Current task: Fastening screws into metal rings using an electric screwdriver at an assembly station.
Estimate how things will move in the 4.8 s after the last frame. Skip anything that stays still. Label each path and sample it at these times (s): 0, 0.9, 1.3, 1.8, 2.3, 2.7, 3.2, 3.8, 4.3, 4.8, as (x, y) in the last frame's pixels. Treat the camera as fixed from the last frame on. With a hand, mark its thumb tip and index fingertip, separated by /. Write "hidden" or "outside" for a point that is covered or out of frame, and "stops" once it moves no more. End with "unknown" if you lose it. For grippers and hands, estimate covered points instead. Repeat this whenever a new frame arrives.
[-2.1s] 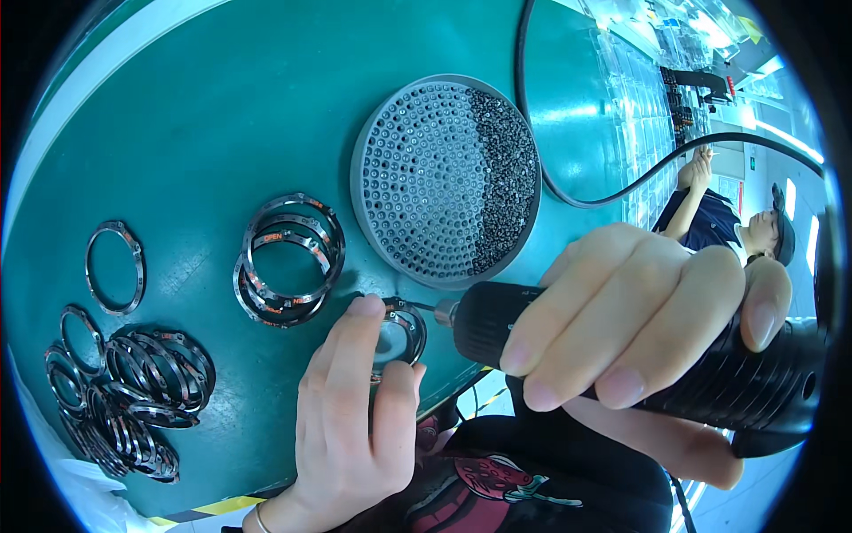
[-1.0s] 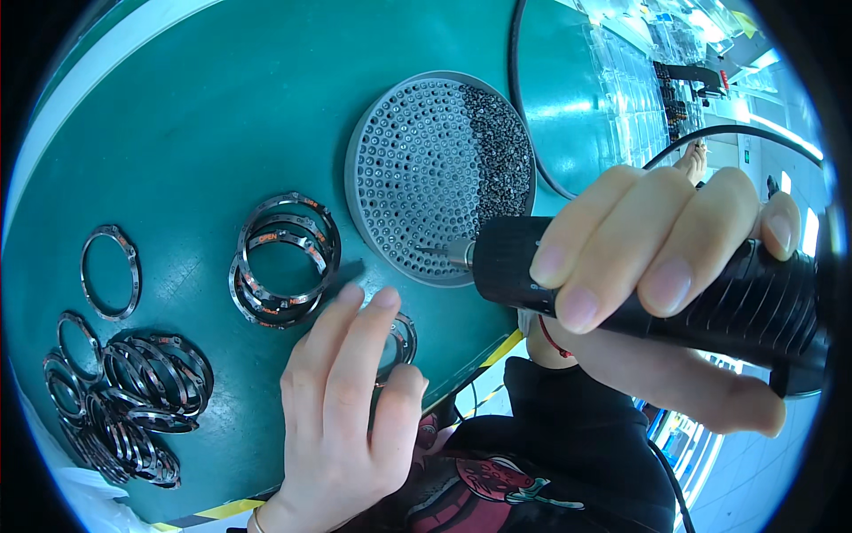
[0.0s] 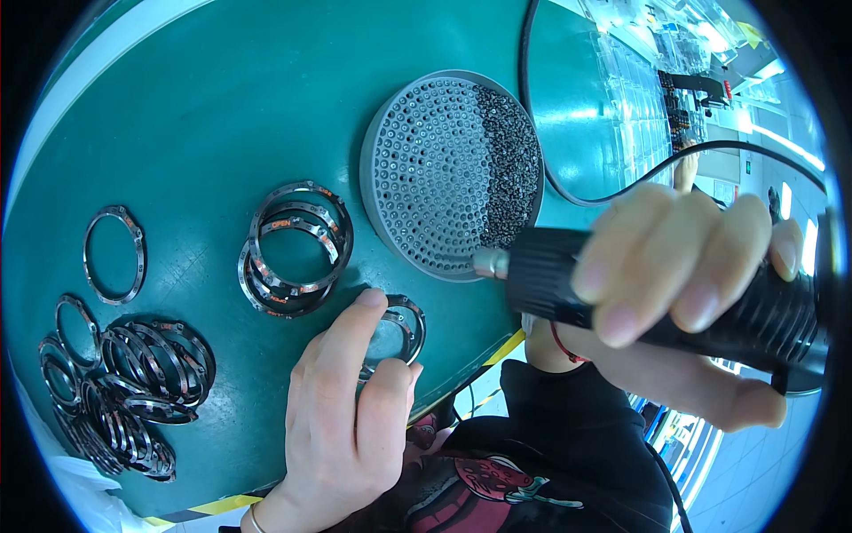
black electric screwdriver: (659, 300) (622, 317) (654, 286) (651, 314) (623, 375) (616, 401) (649, 269) (663, 305) (642, 265) (639, 278)
black metal ring with orange marks: (387, 333) (371, 334) (376, 348) (377, 335) stops
black metal ring with orange marks: (377, 346) (363, 347) (362, 362) (365, 356) (366, 354) (367, 357) (365, 360) (368, 355) stops
left hand: (407, 373)/(390, 380) (391, 371)/(394, 379) (368, 386)/(374, 383) (389, 359)/(369, 377) (396, 363)/(372, 378) (399, 362)/(372, 380) (405, 364)/(366, 371) (392, 362)/(373, 357) (398, 360)/(374, 342) unknown
right hand: (738, 454)/(791, 253) (731, 459)/(783, 256) (717, 452)/(787, 235) (736, 460)/(782, 255) outside/(796, 320) (656, 528)/(766, 356) (737, 436)/(790, 222) (741, 452)/(786, 281) (723, 440)/(770, 240) (726, 452)/(785, 248)

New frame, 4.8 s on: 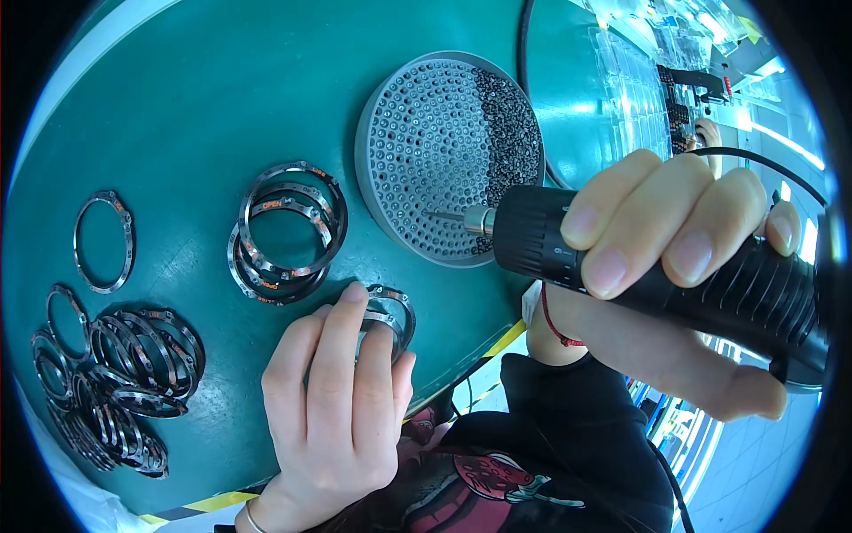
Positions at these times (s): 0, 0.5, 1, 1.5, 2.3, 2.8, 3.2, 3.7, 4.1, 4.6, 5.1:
black electric screwdriver: (652, 266) (673, 310) (642, 345) (623, 329) (670, 262) (665, 295) (651, 314) (613, 316) (659, 257) (654, 259) (659, 273)
black metal ring with orange marks: (380, 323) (380, 324) (384, 320) (370, 325) (388, 312) (389, 293) (389, 316) (378, 318) (387, 320) stops
black metal ring with orange marks: (369, 346) (369, 347) (374, 343) (362, 347) hidden hidden (383, 335) (371, 337) (378, 342) stops
right hand: (736, 451)/(802, 235) (752, 447)/(802, 273) (695, 498)/(784, 291) (745, 480)/(778, 256) (737, 435)/(782, 225) (753, 435)/(786, 268) (729, 468)/(791, 252) (715, 485)/(797, 233) (773, 403)/(790, 191) (741, 439)/(799, 205) (749, 451)/(800, 237)

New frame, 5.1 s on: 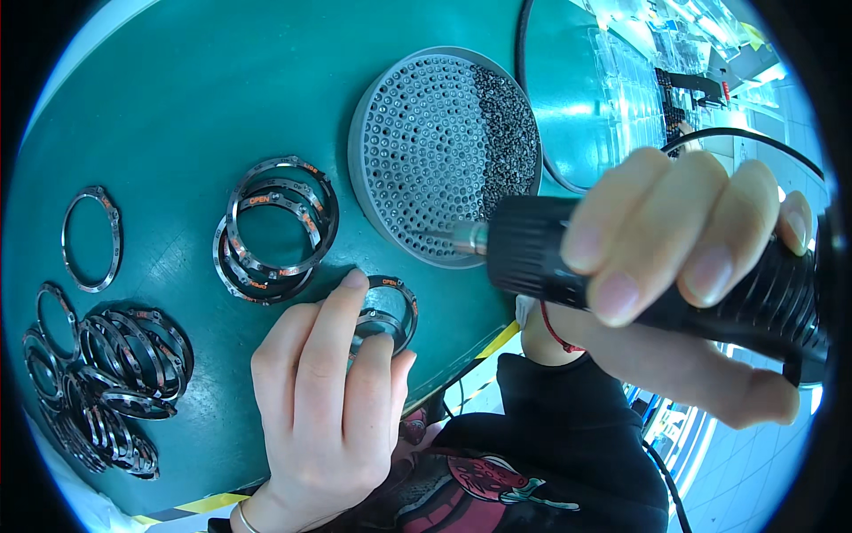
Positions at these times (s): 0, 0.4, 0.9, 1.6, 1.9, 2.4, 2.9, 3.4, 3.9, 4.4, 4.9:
black electric screwdriver: (652, 273) (636, 311) (634, 317) (663, 240) (670, 244) (658, 331) (634, 350) (659, 321) (654, 253) (629, 338) (622, 353)
black metal ring with orange marks: (377, 315) (377, 313) (382, 307) (285, 265) stops
black metal ring with orange marks: (365, 344) (365, 343) (371, 339) (364, 346) (361, 325) (381, 317) (377, 319) (378, 322) (376, 323) (368, 315) (366, 312)
right hand: (743, 452)/(797, 239) (719, 472)/(789, 256) (703, 458)/(779, 235) (752, 400)/(796, 196) (749, 417)/(809, 210) (718, 474)/(795, 281) (685, 504)/(790, 299) (735, 464)/(777, 287) (732, 432)/(790, 222) (689, 521)/(796, 303) (668, 510)/(790, 295)

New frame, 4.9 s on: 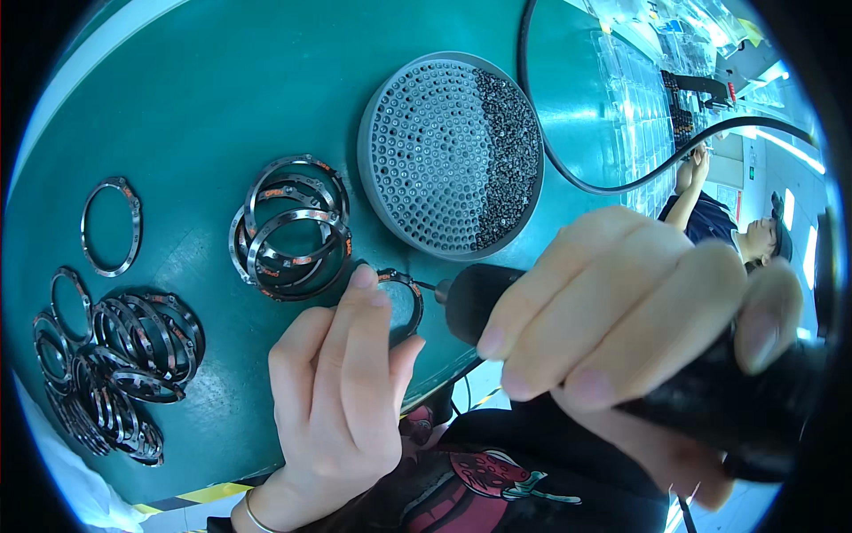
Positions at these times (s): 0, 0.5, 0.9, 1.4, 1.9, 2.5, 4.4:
black electric screwdriver: (632, 360) (687, 286) (696, 291) (713, 297) (720, 290) (693, 279) (694, 298)
stack of black metal rings: (289, 223) (308, 218) (280, 199) (260, 23) (261, 13) stops
black metal ring with orange marks: (383, 309) (314, 197) hidden hidden hidden hidden hidden
black metal ring with orange marks: hidden hidden hidden hidden (205, 260) (365, 310) (374, 301)
left hand: (415, 335)/(378, 297) (299, 305)/(271, 236) (260, 257)/(251, 222) (224, 92)/(214, 25) (287, 358)/(201, 293) (389, 336)/(360, 327) (385, 335)/(378, 315)
right hand: (668, 523)/(800, 303) (774, 389)/(794, 240) (781, 389)/(789, 209) (762, 393)/(766, 221) (761, 432)/(789, 227) (718, 475)/(805, 221) (740, 460)/(803, 218)

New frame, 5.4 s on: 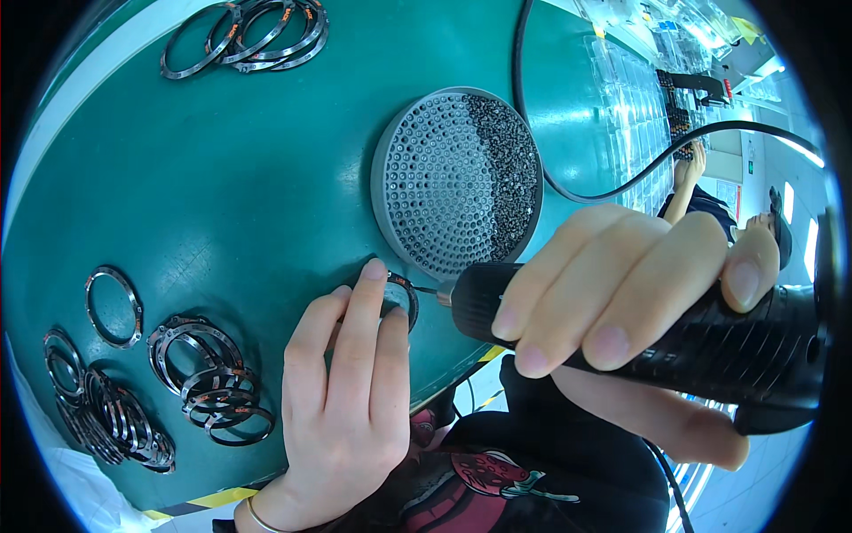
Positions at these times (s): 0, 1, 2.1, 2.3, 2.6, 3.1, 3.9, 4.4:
black electric screwdriver: (639, 333) (643, 310) (652, 333) (640, 329) (640, 332) (637, 335) (645, 322) (625, 337)
left hand: (381, 339)/(375, 323) (405, 344)/(377, 332) (403, 338)/(380, 312) (403, 346)/(380, 331) (394, 350)/(378, 345) (394, 351)/(374, 348) (397, 346)/(368, 326) (396, 349)/(369, 326)
right hand: (688, 471)/(759, 270) (706, 460)/(759, 240) (707, 477)/(767, 283) (745, 439)/(756, 272) (752, 420)/(753, 269) (754, 419)/(753, 270) (736, 455)/(766, 268) (708, 488)/(779, 288)

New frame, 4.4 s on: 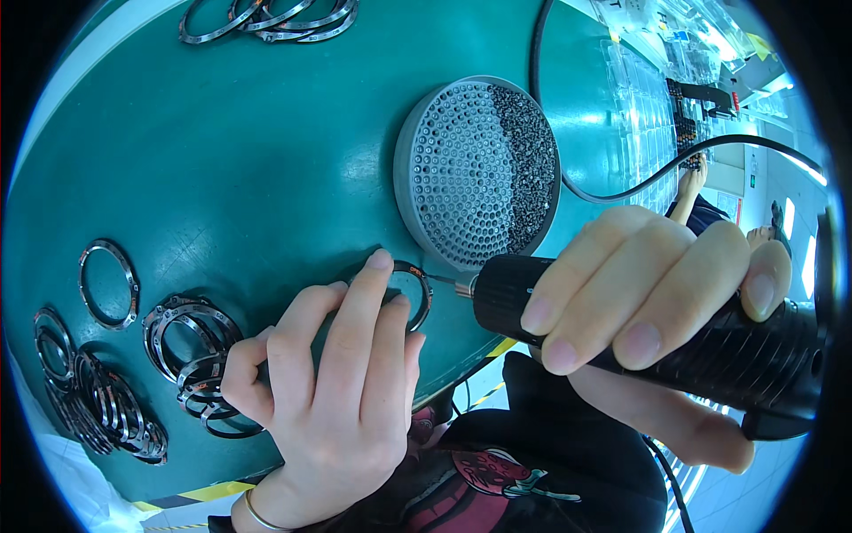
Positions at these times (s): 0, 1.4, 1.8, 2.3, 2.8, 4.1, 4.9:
black electric screwdriver: (646, 333) (676, 306) (653, 337) (672, 280) (667, 281) (655, 371) (651, 300)
black metal ring with orange marks: (394, 297) (384, 290) (390, 290) (359, 245) (342, 250) stops
black metal ring with orange marks: (234, 417) (234, 417) (234, 417) (234, 417) (278, 425) (417, 309) (399, 313)
left hand: (407, 340)/(381, 314) (394, 334)/(378, 312) (397, 333)/(384, 319) (374, 300)/(345, 269) (320, 409)/(280, 409) (434, 339)/(415, 305) (415, 346)/(404, 316)
right hand: (718, 484)/(791, 287) (729, 465)/(797, 281) (688, 503)/(793, 297) (749, 411)/(797, 248) (730, 440)/(817, 239) unknown

